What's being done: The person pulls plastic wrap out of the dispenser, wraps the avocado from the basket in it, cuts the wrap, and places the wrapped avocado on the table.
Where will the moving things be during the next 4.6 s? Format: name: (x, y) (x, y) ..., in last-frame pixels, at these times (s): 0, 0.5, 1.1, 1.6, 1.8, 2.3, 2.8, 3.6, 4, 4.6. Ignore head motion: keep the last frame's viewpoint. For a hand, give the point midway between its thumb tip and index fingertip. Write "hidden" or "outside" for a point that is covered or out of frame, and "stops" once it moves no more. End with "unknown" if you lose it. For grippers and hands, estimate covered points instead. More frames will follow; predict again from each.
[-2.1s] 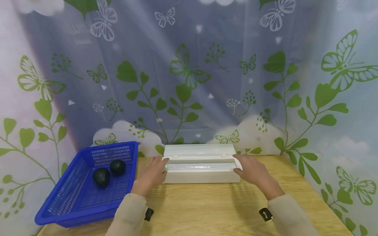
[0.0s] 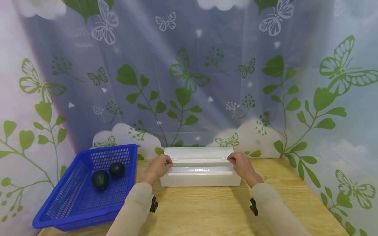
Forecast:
clear plastic wrap sheet: (200, 167) (201, 165) (200, 163) (201, 161) (201, 159) (201, 157) (201, 153) (200, 147) (201, 145) (200, 141)
left hand: (173, 163) (174, 159) (172, 154) (172, 149) (171, 147) (170, 142) (170, 136) (168, 125) (167, 120) (166, 113)
right hand: (227, 158) (228, 158) (229, 153) (230, 147) (230, 145) (231, 140) (233, 133) (234, 122) (236, 117) (237, 110)

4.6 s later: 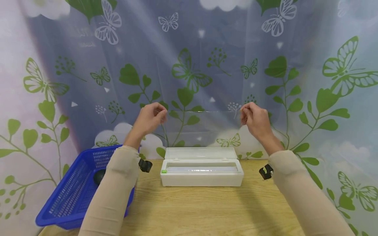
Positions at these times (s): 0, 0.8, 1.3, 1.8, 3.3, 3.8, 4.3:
clear plastic wrap sheet: (202, 141) (203, 140) (203, 144) (204, 168) (204, 206) stops
left hand: (168, 113) (167, 114) (169, 128) (167, 160) outside unknown
right hand: (239, 111) (242, 111) (245, 130) (245, 158) (246, 235) outside unknown

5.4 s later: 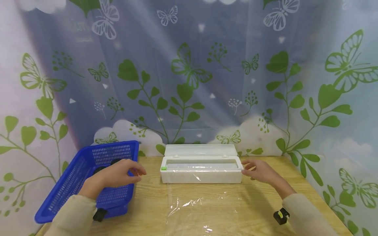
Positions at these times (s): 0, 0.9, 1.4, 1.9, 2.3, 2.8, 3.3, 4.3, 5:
dark green avocado: (99, 171) (99, 171) (99, 171) (103, 175) (103, 177) (106, 177) (113, 166) (142, 165) (165, 186)
left hand: (147, 174) (123, 161) (112, 163) (109, 166) (110, 170) (112, 170) (118, 160) (145, 159) (165, 178)

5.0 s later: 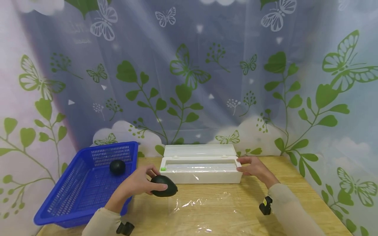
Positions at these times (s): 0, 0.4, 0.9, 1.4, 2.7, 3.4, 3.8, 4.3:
dark green avocado: (164, 186) (175, 194) (187, 202) (193, 205) (203, 215) (204, 213) (203, 208) (203, 208)
left hand: (164, 179) (174, 187) (188, 193) (195, 198) (203, 206) (203, 204) (200, 202) (197, 200)

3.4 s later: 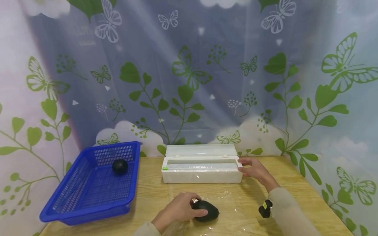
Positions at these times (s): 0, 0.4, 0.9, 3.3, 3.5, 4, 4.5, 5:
clear plastic wrap sheet: (206, 198) (206, 198) (206, 198) (204, 207) (204, 207) (204, 207) (205, 206) (205, 204)
left hand: (204, 202) (202, 200) (198, 198) outside unknown
right hand: (236, 162) (238, 160) (233, 165) (214, 205) (214, 206) (214, 207) (211, 218) (211, 227)

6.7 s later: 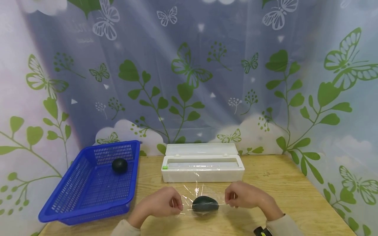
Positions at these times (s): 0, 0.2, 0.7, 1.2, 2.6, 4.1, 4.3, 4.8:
left hand: (180, 206) (181, 202) (180, 193) (180, 192) (198, 192) (199, 190) (199, 189) (199, 187)
right hand: (225, 200) (225, 197) (222, 190) (219, 189) (216, 190) (207, 196) stops

